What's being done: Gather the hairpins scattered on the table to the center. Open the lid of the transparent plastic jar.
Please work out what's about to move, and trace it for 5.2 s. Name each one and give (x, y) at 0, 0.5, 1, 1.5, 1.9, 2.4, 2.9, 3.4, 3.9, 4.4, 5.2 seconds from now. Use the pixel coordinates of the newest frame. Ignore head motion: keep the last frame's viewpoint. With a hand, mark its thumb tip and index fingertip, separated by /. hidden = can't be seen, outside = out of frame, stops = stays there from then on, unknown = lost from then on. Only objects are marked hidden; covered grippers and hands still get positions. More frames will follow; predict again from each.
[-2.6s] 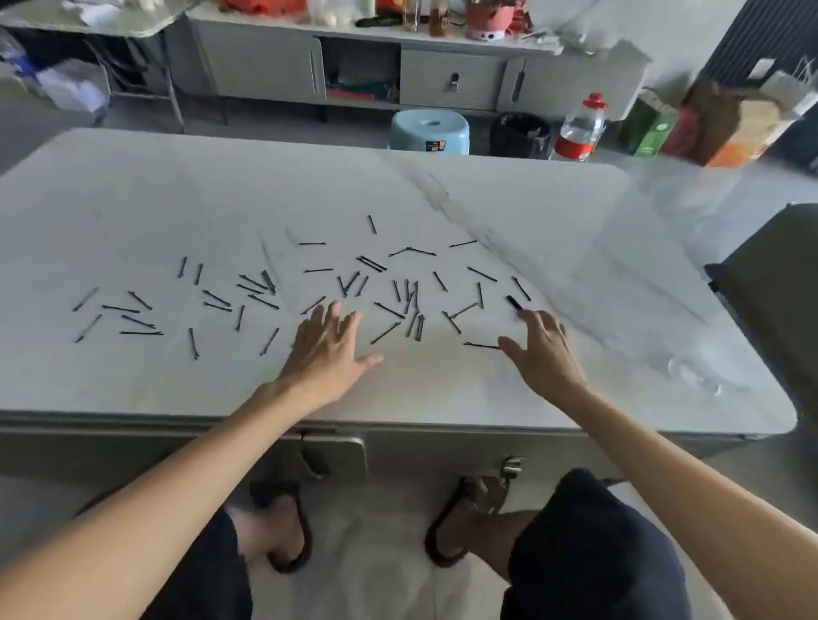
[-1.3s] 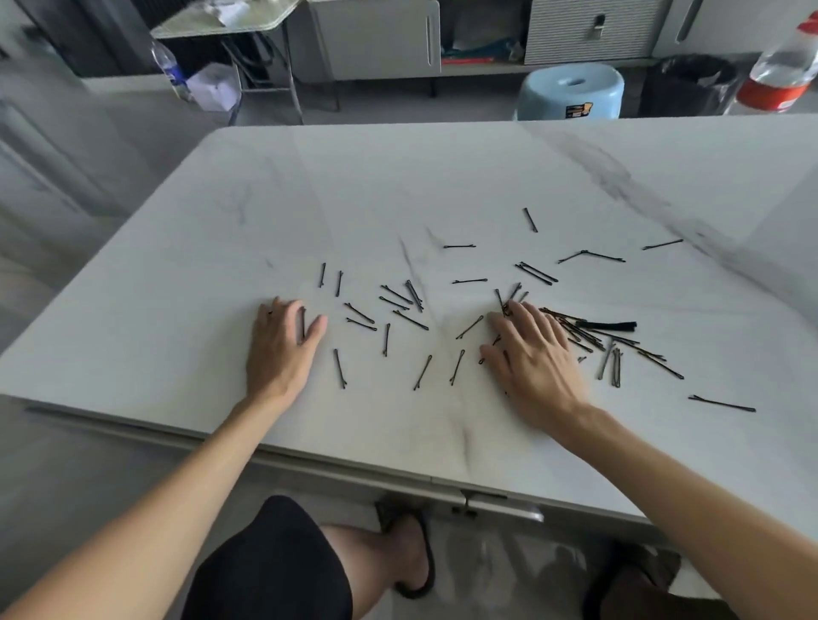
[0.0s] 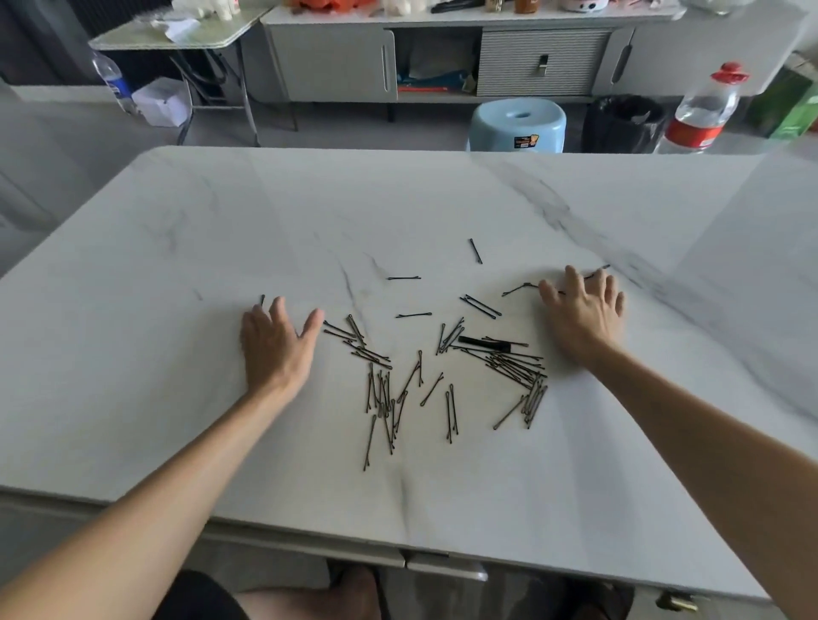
transparent plastic jar: outside outside outside outside outside outside outside outside outside outside (512, 380)
translucent white jar lid: outside outside outside outside outside outside outside outside outside outside (532, 370)
bunch of black hairpins: (435, 364) (439, 360) (427, 368) (434, 373) (430, 379) (456, 370) (456, 364) stops
wide black hair clip: (484, 344) (484, 344) (471, 341) (474, 352) (480, 381) (468, 361) (463, 360) (476, 365) hidden hidden hidden
left hand: (313, 313)/(276, 304) (376, 338)/(362, 309) (380, 298)/(368, 271) (404, 363)/(412, 331) (402, 385)/(365, 342) (435, 358)/(409, 324) (452, 358)/(434, 308) (453, 354)/(445, 316) (721, 537)/(681, 474) outside/(806, 524) (549, 437)/(503, 332)
right hand: (546, 286)/(567, 275) (494, 258)/(501, 255) (435, 346)/(418, 321) (489, 362)/(478, 334) (468, 413)/(489, 353) (468, 422)/(498, 357) (442, 426)/(489, 347) (460, 397)/(495, 342) outside outside (504, 392)/(509, 330)

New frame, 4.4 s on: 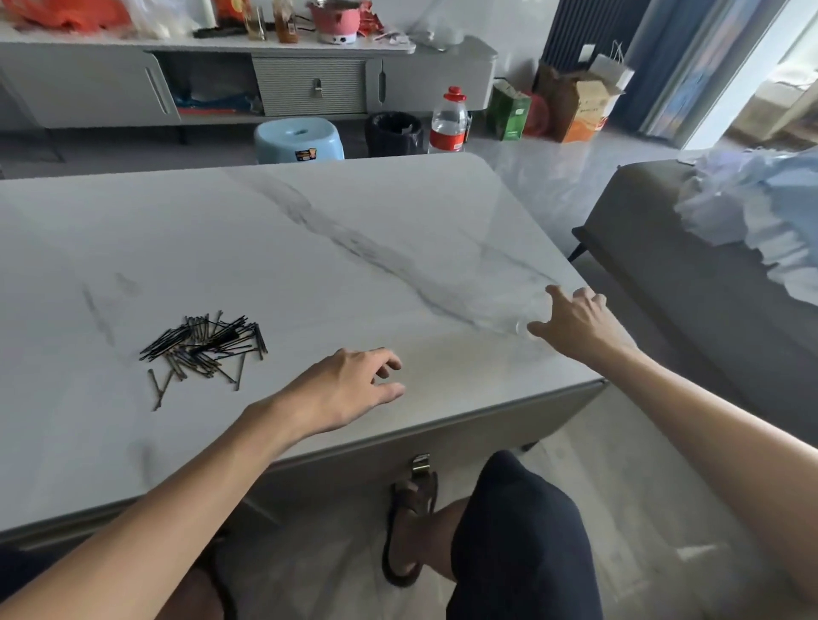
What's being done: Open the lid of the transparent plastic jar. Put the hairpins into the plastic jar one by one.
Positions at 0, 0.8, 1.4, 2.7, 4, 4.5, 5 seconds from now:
transparent plastic jar: (542, 322) (174, 325) (167, 333) (203, 312) (113, 301) (138, 310) (115, 299)
translucent white jar lid: (559, 311) (184, 313) (190, 328) (281, 331) stops
left hand: (404, 383)/(401, 367) (240, 365)/(202, 300) (231, 380)/(204, 306) (249, 350)/(220, 292) (179, 331)/(125, 280) (198, 348)/(152, 284) (180, 332)/(124, 278)
right hand: (533, 325)/(554, 294) (181, 338)/(204, 296) (194, 378)/(205, 294) (279, 327)/(285, 297) (258, 305)/(255, 310) (205, 295)/(198, 292) (268, 329)/(274, 335)

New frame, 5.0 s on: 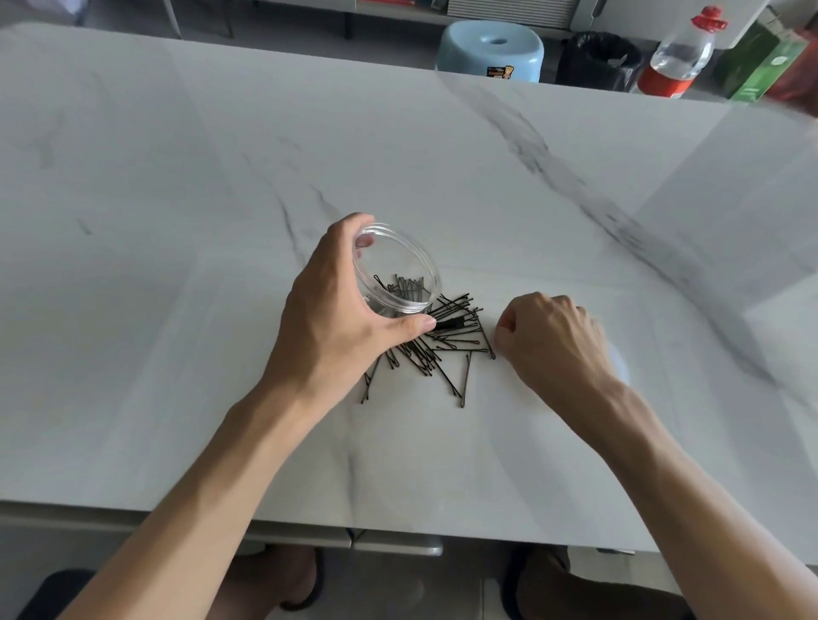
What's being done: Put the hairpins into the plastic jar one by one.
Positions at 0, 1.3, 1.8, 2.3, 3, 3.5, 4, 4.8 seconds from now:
transparent plastic jar: (395, 270) (399, 271) (397, 274) (420, 295) (368, 273) (370, 274) (376, 275) (377, 276)
left hand: (434, 324)/(375, 222) (442, 322)/(380, 226) (439, 322)/(380, 228) (456, 353)/(408, 243) (409, 324)/(351, 227) (413, 324)/(354, 228) (418, 326)/(360, 228) (419, 327)/(359, 228)
right hand: (518, 334)/(519, 343) (468, 378)/(459, 369) (468, 364)/(467, 366) (449, 292)/(443, 287) (457, 300)/(451, 301) (466, 303)/(460, 301) (510, 293)/(481, 284) (472, 306)/(470, 308)

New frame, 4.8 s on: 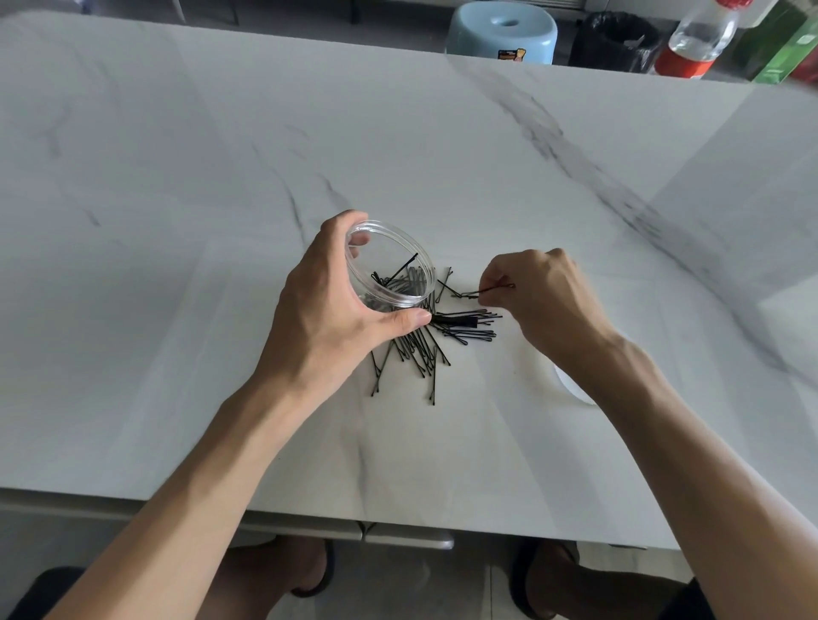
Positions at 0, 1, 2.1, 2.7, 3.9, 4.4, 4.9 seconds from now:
transparent plastic jar: (389, 267) (328, 229) (354, 247) (388, 273) (327, 256) (355, 267) (332, 257)
left hand: (431, 319)/(369, 217) (384, 270)/(305, 198) (400, 292)/(328, 211) (421, 332)/(369, 230) (372, 307)/(307, 218) (388, 325)/(332, 226) (377, 308)/(312, 216)
right hand: (485, 297)/(483, 299) (484, 318)/(468, 312) (508, 307)/(479, 299) (421, 267)/(412, 262) (484, 291)/(475, 298) (392, 239)/(382, 240) (431, 334)/(433, 321)

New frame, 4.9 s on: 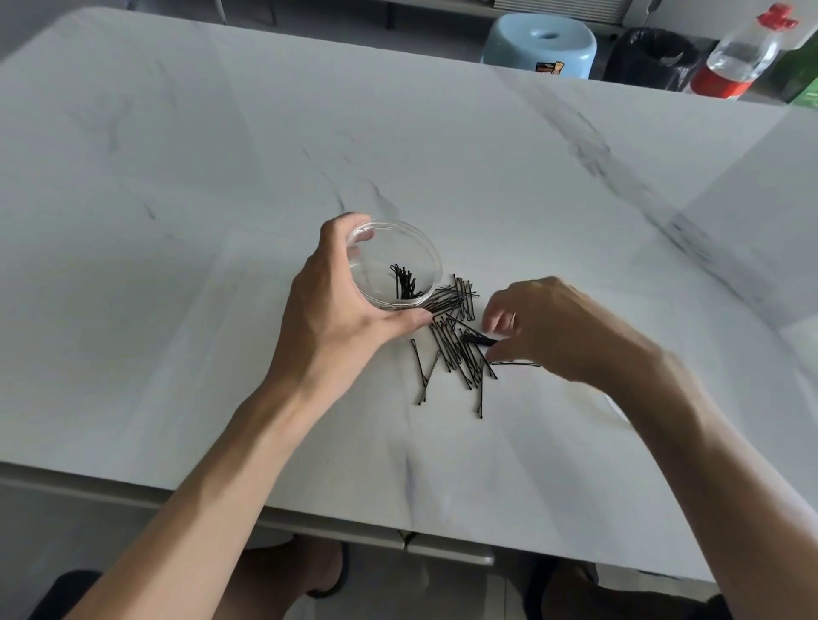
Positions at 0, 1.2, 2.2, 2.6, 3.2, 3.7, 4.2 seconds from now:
transparent plastic jar: (394, 266) (406, 267) (405, 264) (436, 292) (394, 263) (385, 258) (392, 261)
wide black hair clip: (483, 340) (492, 345) (509, 278) (460, 282) (412, 283) (405, 278) (412, 281)
left hand: (436, 319)/(376, 225) (446, 322)/(388, 228) (449, 320)/(388, 226) (460, 353)/(427, 245) (433, 317)/(373, 223) (425, 310)/(363, 220) (435, 315)/(374, 223)
right hand: (479, 347)/(482, 334) (496, 342)/(495, 341) (520, 281)/(514, 292) (472, 278)/(463, 282) (470, 290)/(486, 295) (510, 316)/(509, 326) (509, 280)/(502, 285)

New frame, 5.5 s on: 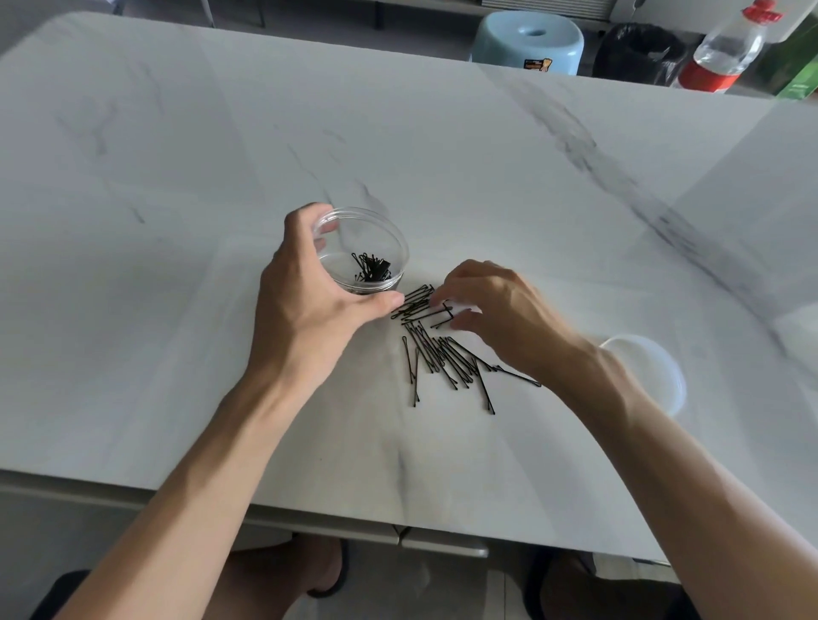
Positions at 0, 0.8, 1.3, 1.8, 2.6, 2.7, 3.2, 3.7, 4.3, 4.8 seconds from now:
transparent plastic jar: (360, 252) (374, 256) (380, 259) (381, 257) (419, 272) (400, 263) (343, 247) (357, 250) (394, 275) (331, 253)
wide black hair clip: (382, 270) (395, 274) (400, 277) (401, 275) (431, 291) (415, 281) (365, 263) (377, 268) (407, 294) (352, 267)
left hand: (403, 301)/(336, 214) (415, 303)/(352, 218) (420, 307)/(358, 219) (422, 306)/(360, 217) (452, 331)/(401, 227) (432, 315)/(374, 218) (387, 297)/(321, 209) (399, 301)/(336, 213) (426, 332)/(379, 231) (373, 300)/(309, 212)
right hand: (450, 323)/(430, 304) (481, 314)/(461, 309) (485, 311)/(461, 306) (484, 311)/(456, 305) (469, 242)/(462, 235) (469, 263)/(471, 262) (429, 300)/(427, 300) (449, 308)/(446, 306) (420, 263)/(419, 263) (410, 299)/(398, 281)

